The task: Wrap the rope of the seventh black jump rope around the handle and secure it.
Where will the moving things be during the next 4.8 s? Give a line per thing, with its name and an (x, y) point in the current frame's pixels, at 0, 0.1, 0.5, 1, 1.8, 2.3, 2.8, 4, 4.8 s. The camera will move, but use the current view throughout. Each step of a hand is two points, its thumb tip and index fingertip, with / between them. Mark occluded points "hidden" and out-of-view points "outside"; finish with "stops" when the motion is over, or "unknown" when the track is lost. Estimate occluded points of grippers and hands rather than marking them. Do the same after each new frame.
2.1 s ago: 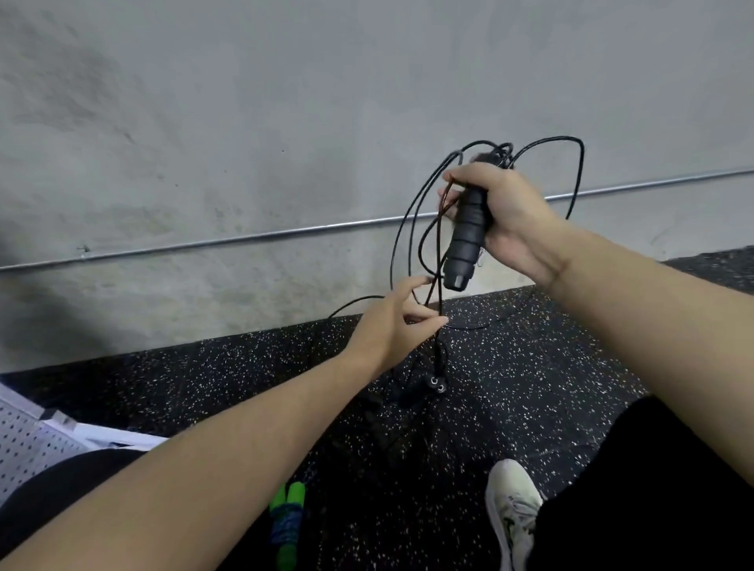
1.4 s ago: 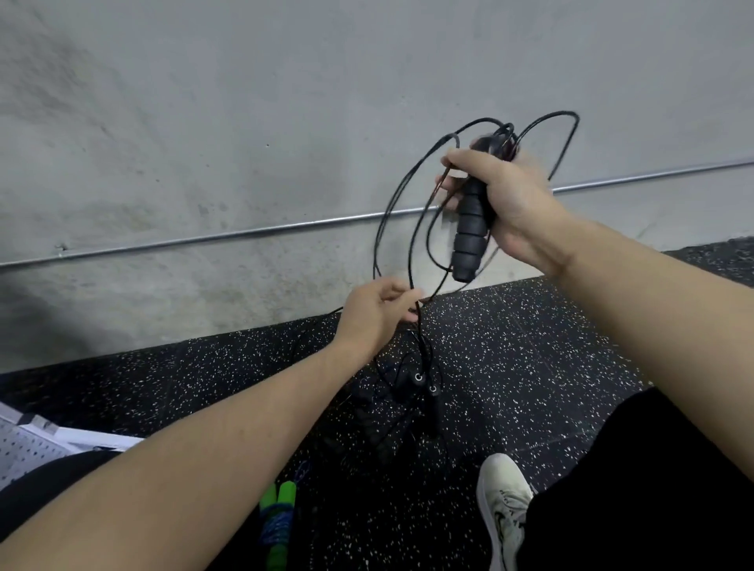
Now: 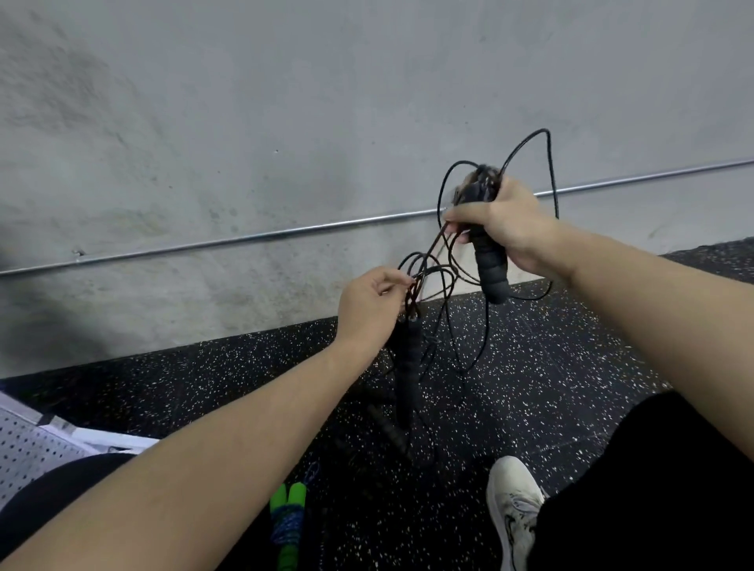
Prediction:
black jump rope with foam handles: (483, 245) (487, 248) (495, 239) (501, 240) (482, 256) (482, 288) (411, 290) (313, 310) (306, 294)
tangled black jump rope: (409, 371) (417, 383) (450, 372) (459, 383) (454, 406) (395, 433) stops
left hand: (406, 284)/(415, 277) (408, 291)/(419, 276) (428, 301)/(433, 318) (454, 320)/(454, 308) (440, 304)/(443, 297) (375, 232)/(365, 238) (426, 251)/(397, 271) (343, 298)/(321, 217) (319, 288)/(330, 290)
right hand: (442, 223)/(453, 199) (448, 222)/(456, 197) (455, 213)/(472, 189) (465, 195)/(486, 178) (449, 205)/(452, 199) (432, 253)/(449, 248) (399, 186)/(400, 229) (348, 273)/(334, 250) (323, 225)/(332, 224)

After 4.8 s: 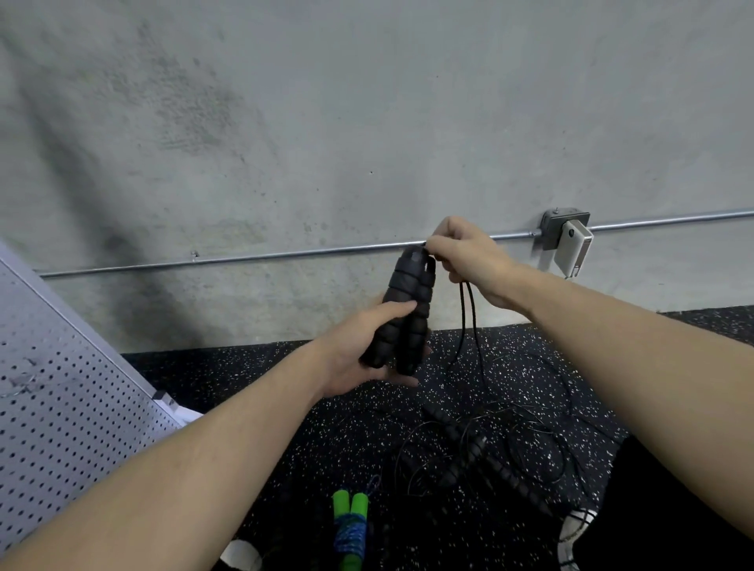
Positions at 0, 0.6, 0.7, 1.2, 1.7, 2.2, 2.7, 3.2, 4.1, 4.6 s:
black jump rope with foam handles: (404, 312) (344, 269) (340, 268) (347, 255) (441, 319) (418, 341) (393, 263) (415, 259) (414, 338) (387, 270)
left hand: (420, 308)/(426, 310) (354, 266)/(351, 266) (351, 255)/(354, 268) (370, 258)/(370, 265) (428, 361)/(441, 334) (418, 353)/(398, 329) (385, 280)/(387, 278) (384, 282)/(402, 280) (398, 329)/(404, 308) (362, 279)/(367, 280)
right hand: (424, 247)/(435, 247) (419, 265)/(403, 269) (395, 294)/(372, 280) (439, 302)/(447, 329) (470, 311)/(486, 319) (414, 305)/(428, 316) (427, 303)/(429, 329) (445, 326)/(445, 347) (415, 291)/(438, 320) (421, 306)/(433, 335)

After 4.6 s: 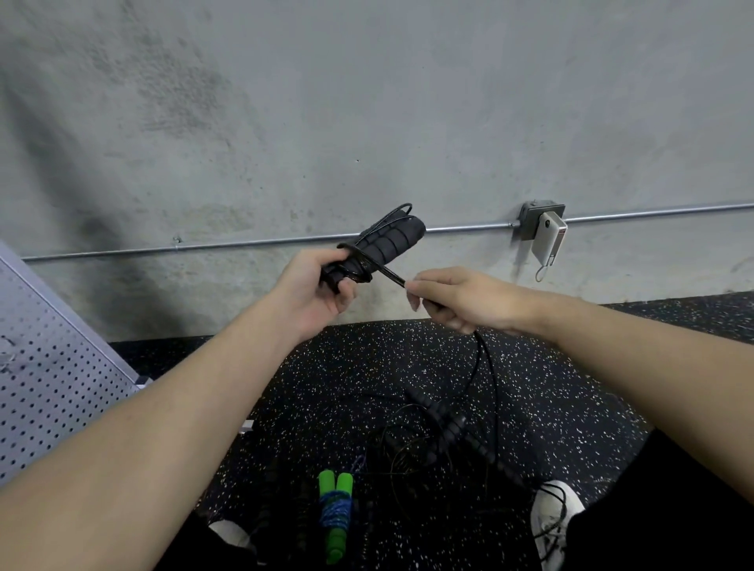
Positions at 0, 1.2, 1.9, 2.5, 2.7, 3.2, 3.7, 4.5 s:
black jump rope with foam handles: (375, 250) (400, 306) (374, 238) (392, 261) (411, 319) (387, 302) (329, 234) (294, 216)
left hand: (350, 259)/(355, 260) (380, 304)/(381, 284) (346, 255)/(358, 250) (362, 265)/(394, 269) (388, 306)/(403, 309) (385, 286)/(397, 250) (314, 238)/(313, 219) (279, 224)/(277, 204)
right hand: (406, 284)/(417, 310) (419, 269)/(431, 303) (407, 283)/(413, 310) (421, 285)/(457, 302) (430, 291)/(436, 297) (422, 288)/(423, 289) (458, 321)/(463, 313) (483, 303)/(492, 307)

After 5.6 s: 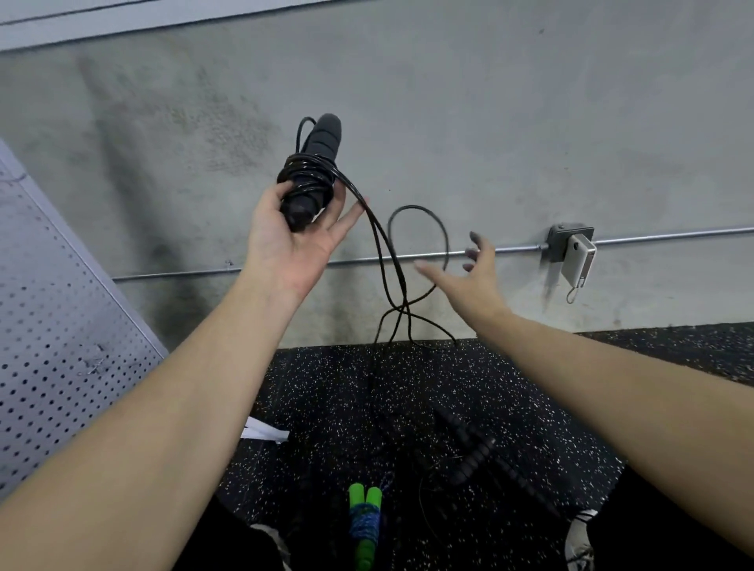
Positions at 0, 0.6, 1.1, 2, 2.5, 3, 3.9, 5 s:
black jump rope with foam handles: (311, 174) (257, 182) (219, 205) (338, 236) (379, 294) (372, 303) (412, 315) (399, 301)
left hand: (306, 181)/(322, 175) (252, 184)/(275, 174) (210, 210)/(235, 202) (318, 239)/(322, 216) (348, 287)/(371, 283) (363, 299)/(367, 273) (376, 314)/(414, 294) (392, 256)/(419, 288)
right hand: (419, 257)/(464, 237) (341, 364)/(358, 389) (487, 382)/(501, 389) (385, 261)/(387, 287) (419, 294)/(421, 303) (399, 277)/(404, 300) (462, 300)/(456, 308) (417, 280)/(405, 272)

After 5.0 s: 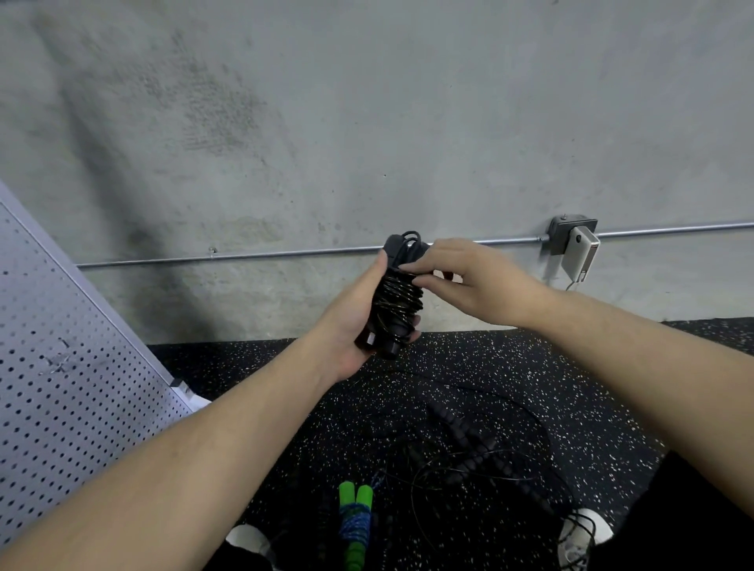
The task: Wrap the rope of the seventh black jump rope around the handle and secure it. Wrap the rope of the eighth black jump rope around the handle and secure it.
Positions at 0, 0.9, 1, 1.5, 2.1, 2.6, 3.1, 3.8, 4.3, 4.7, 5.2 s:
black jump rope with foam handles: (396, 299) (398, 273) (397, 278) (392, 298) (400, 300) (400, 308) (400, 309) (384, 308) (350, 404) (324, 435) (322, 432)
left hand: (389, 249)/(418, 284) (406, 272)/(397, 262) (395, 265)/(391, 260) (393, 280)/(380, 272) (400, 279)/(392, 267) (408, 280)/(400, 272) (418, 273)/(404, 275) (399, 296)/(384, 297) (361, 370)/(361, 383) (341, 431)/(323, 432) (336, 433)/(318, 421)
right hand: (417, 276)/(403, 266) (449, 235)/(444, 247) (437, 238)/(440, 241) (413, 264)/(411, 260) (417, 268)/(416, 264) (416, 276)/(413, 267) (421, 265)/(422, 263) (382, 287)/(396, 289) (368, 337)/(371, 335) (405, 415)/(401, 418) (473, 418)/(465, 416)

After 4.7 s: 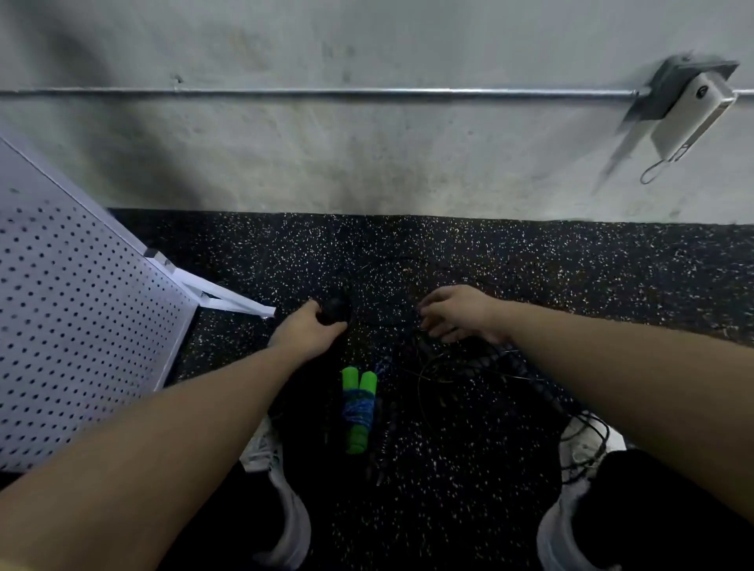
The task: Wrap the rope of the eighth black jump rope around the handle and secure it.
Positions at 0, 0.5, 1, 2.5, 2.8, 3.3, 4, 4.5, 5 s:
black jump rope with foam handles: (495, 359) (495, 359) (469, 331) (679, 78) (625, 121) (652, 195) (656, 250) (676, 127) (619, 198)
left hand: (347, 321)/(326, 319) (339, 319)/(320, 305) (452, 324)/(449, 326) outside outside outside outside outside outside/(753, 81)
right hand: (425, 310)/(419, 312) (496, 316)/(486, 312) (474, 340)/(490, 319) (694, 157)/(700, 84) outside outside outside outside outside

